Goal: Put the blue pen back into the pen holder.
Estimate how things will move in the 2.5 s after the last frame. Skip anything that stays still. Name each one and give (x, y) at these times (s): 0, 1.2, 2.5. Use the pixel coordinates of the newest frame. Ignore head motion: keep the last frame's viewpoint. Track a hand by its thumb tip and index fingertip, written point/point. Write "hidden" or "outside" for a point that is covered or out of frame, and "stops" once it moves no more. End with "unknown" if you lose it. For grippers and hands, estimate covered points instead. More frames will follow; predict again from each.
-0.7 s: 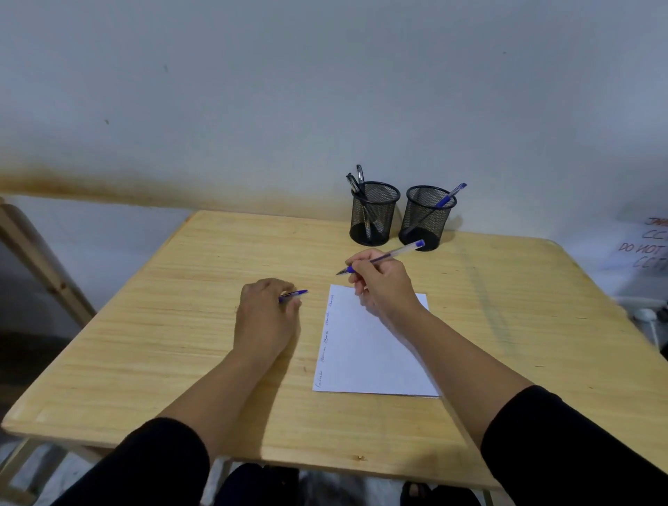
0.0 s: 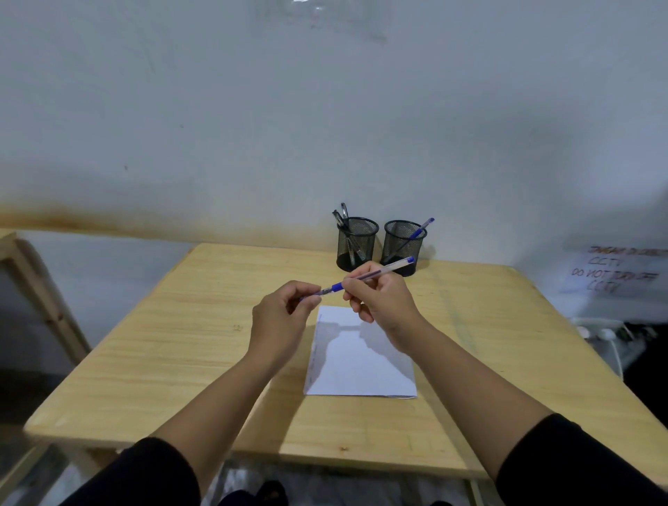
blue ballpoint pen: (371, 274) (416, 283) (414, 236)
blue pen cap: (325, 291) (400, 242) (427, 224)
left hand: (317, 294)/(324, 290) (400, 248)/(395, 216) (418, 237)/(382, 225)
right hand: (344, 283)/(346, 283) (410, 271)/(402, 272) (423, 224)/(425, 229)

